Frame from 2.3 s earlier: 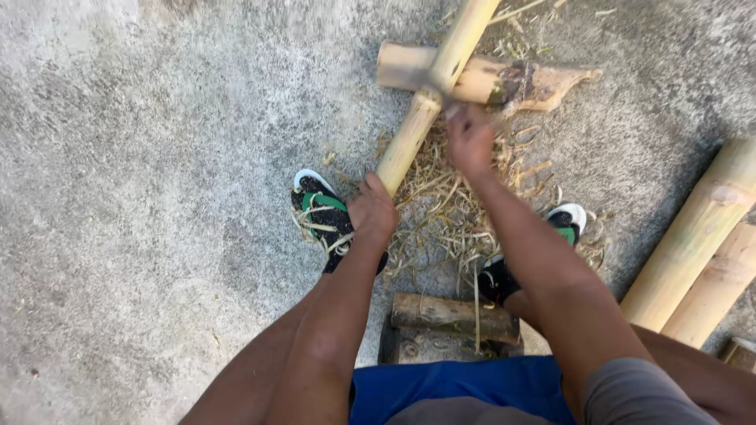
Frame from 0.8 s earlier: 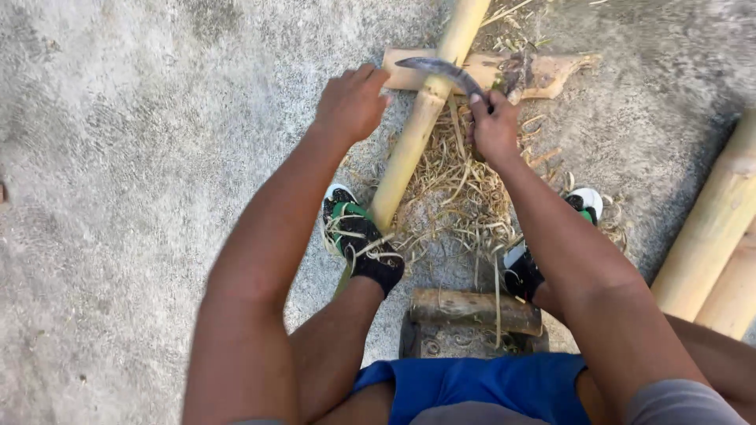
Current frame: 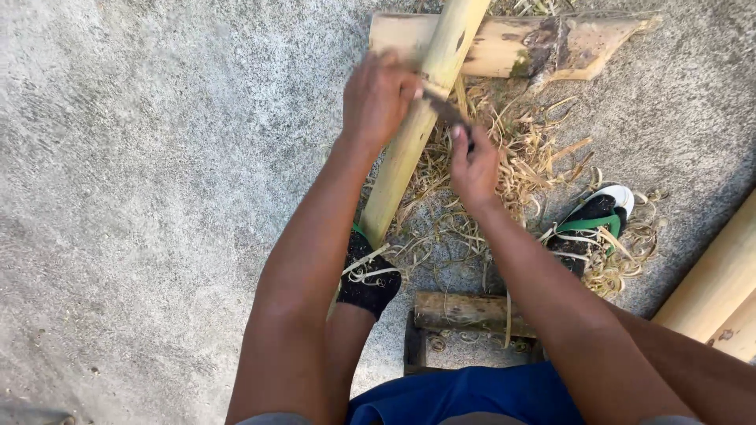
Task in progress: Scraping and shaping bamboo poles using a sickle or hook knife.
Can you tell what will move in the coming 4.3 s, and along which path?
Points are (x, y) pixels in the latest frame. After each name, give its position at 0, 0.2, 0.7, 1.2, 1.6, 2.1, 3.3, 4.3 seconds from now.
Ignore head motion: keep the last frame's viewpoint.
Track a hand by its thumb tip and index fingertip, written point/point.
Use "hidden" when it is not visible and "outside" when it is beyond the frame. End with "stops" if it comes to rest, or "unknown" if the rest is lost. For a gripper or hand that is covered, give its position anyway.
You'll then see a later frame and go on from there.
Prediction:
curved sickle: (442, 106) (414, 178) (461, 67) (486, 34) (447, 99) (449, 118) (461, 58) (456, 86)
left hand: (417, 90)/(412, 95) (387, 168)/(381, 165) (419, 46)/(421, 52) (439, 10)/(438, 11) (405, 79)/(407, 88) (404, 107)/(406, 114) (413, 43)/(410, 48) (407, 70)/(408, 71)
right hand: (457, 128)/(451, 135) (432, 181)/(429, 190) (481, 84)/(481, 98) (498, 51)/(498, 70) (465, 113)/(467, 129) (466, 132)/(468, 144) (478, 70)/(482, 79) (477, 97)/(474, 109)

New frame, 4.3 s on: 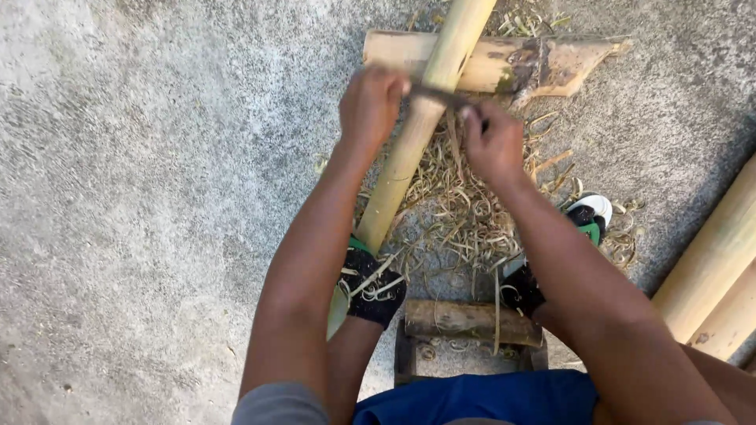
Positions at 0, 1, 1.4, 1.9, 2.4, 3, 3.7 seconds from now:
long scraped bamboo pole: (405, 153) (405, 153) (405, 153) (405, 153) (405, 153) (405, 153) (395, 171)
curved sickle: (449, 99) (449, 95) (425, 172) (428, 148) (447, 102) (452, 90) (554, 169)
left hand: (401, 84)/(402, 85) (409, 78)/(409, 82) (379, 150)/(382, 156) (392, 132)/(390, 134) (407, 80)/(407, 82) (410, 68)/(409, 65) (397, 196)/(366, 179)
right hand: (469, 110)/(468, 121) (471, 109)/(465, 114) (445, 173)/(440, 179) (449, 155)/(446, 164) (462, 119)/(461, 127) (467, 106)/(469, 121) (557, 212)/(538, 220)

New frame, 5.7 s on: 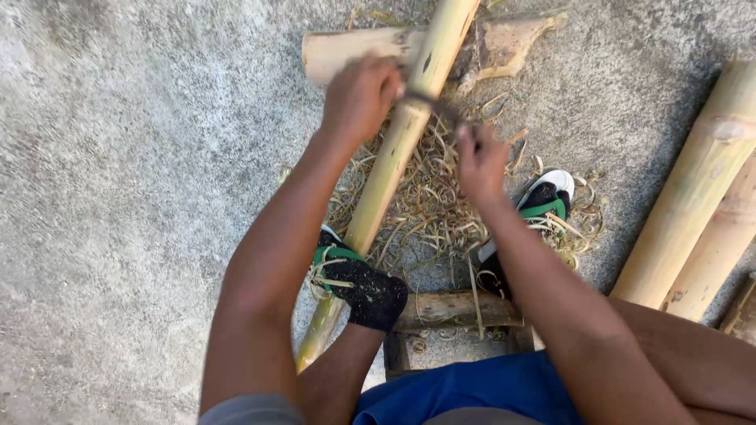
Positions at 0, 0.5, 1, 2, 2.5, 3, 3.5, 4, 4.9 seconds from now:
curved sickle: (443, 109) (436, 119) (476, 37) (411, 180) (432, 133) (461, 68) (416, 167) (418, 172) (422, 170)
right hand: (461, 129)/(460, 143) (453, 135)/(453, 147) (492, 62)/(492, 83) (432, 183)/(436, 195) (448, 155)/(447, 162) (480, 93)/(482, 109) (435, 176)/(437, 186) (440, 186)/(443, 200) (446, 179)/(453, 189)

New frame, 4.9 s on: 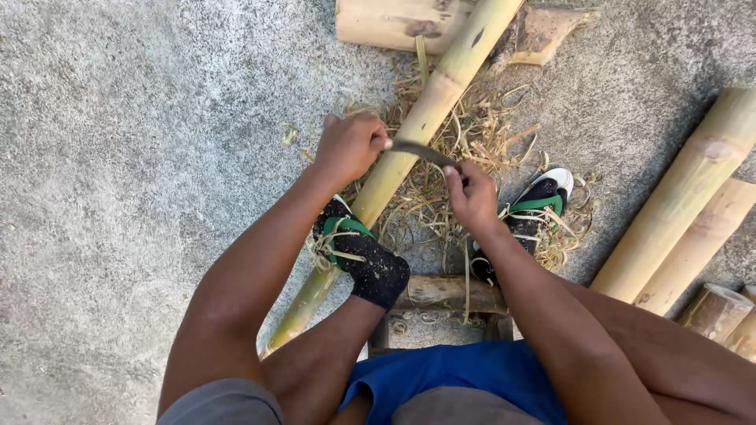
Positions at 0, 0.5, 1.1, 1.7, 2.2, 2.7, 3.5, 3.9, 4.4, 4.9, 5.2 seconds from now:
long scraped bamboo pole: (390, 171) (390, 171) (418, 144) (402, 156) (403, 191) (404, 217) (428, 213) (434, 211) (440, 201) (448, 165) (446, 165)
curved sickle: (430, 155) (445, 133) outside (422, 143) (598, 152) (594, 186) (595, 194) (605, 184) (566, 101) (612, 6) (513, 70)
left hand: (392, 132)/(386, 140) (403, 103)/(396, 110) (426, 85)/(399, 59) (395, 194)/(368, 169) (388, 231)/(361, 201) (400, 223)/(399, 203) (439, 187)/(426, 171) (435, 233)/(413, 210) (441, 223)/(405, 195) (447, 202)/(412, 187) (449, 202)/(413, 185)
right hand: (452, 166)/(456, 177) (464, 146)/(462, 149) (563, 0)/(551, 20) (440, 160)/(440, 164) (585, 183)/(564, 191) (589, 217)/(565, 224) (592, 229)/(568, 233) (601, 216)/(575, 222) (577, 137)/(561, 150) outside/(598, 19) (536, 92)/(528, 110)

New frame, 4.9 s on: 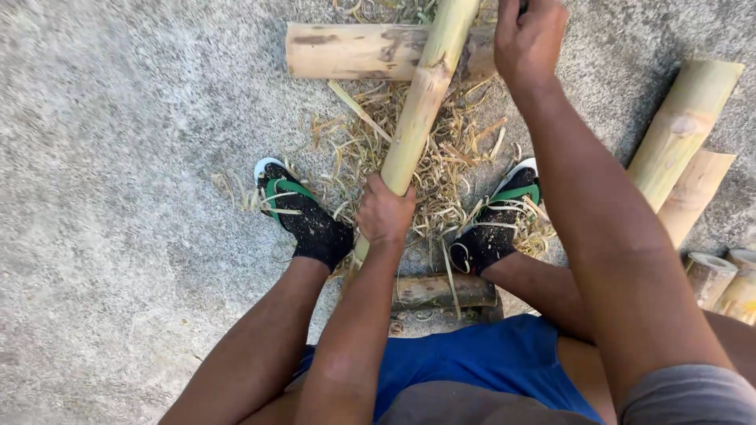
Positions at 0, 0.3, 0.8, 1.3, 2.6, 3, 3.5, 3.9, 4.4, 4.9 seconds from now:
curved sickle: (522, 5) (449, 65) (447, 65) (446, 71) (469, 24) outside outside (483, 16) (470, 33) (444, 62)
left hand: (410, 189)/(377, 178) (412, 189)/(378, 177) (414, 192)/(379, 176) (414, 193)/(378, 180) (417, 193)/(387, 185) (420, 190)/(392, 183) (416, 191)/(393, 181) (415, 194)/(395, 184) (425, 204)/(386, 187) (405, 219)/(374, 203)
right hand: outside/(514, 17) (470, 83)/(467, 98) (466, 82)/(468, 96) (476, 76)/(479, 95) (489, 45)/(484, 67) outside/(512, 17) outside/(508, 20) (505, 37)/(496, 60) (487, 61)/(482, 82) (473, 65)/(473, 79)

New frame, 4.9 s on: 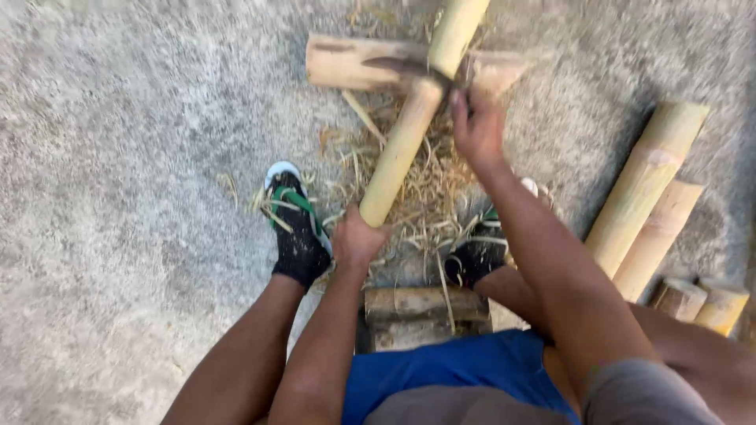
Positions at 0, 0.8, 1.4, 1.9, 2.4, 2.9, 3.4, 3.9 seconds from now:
curved sickle: (435, 76) (436, 82) (402, 137) (439, 81) (446, 74) (491, 26) (493, 20) (533, 62)
right hand: (461, 80)/(460, 94) (466, 83)/(462, 90) (430, 141)/(432, 155) (465, 94)/(464, 113) (464, 106)/(458, 122) (490, 49)/(484, 71) (489, 53)/(484, 70) (510, 108)/(514, 107)

